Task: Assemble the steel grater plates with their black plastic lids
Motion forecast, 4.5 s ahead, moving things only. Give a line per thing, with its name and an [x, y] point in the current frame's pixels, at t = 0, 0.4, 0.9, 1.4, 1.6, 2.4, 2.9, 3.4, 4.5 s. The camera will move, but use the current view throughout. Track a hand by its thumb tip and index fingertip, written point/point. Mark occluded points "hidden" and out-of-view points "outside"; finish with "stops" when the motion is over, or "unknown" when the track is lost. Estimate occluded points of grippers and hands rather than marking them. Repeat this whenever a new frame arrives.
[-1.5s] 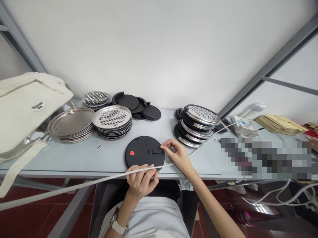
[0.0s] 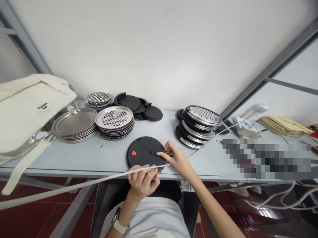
small metal pin: hidden [173, 142] [166, 144] [165, 145] [165, 146] [161, 148] [162, 147] hidden hidden
right hand: [159, 154]/[167, 154] [168, 145]/[169, 145] [168, 145]/[168, 143] [168, 144]/[168, 144] [168, 145]/[168, 145] [163, 149]/[162, 149] [164, 147]/[164, 148] [163, 148]/[167, 153] [163, 147]/[169, 155]

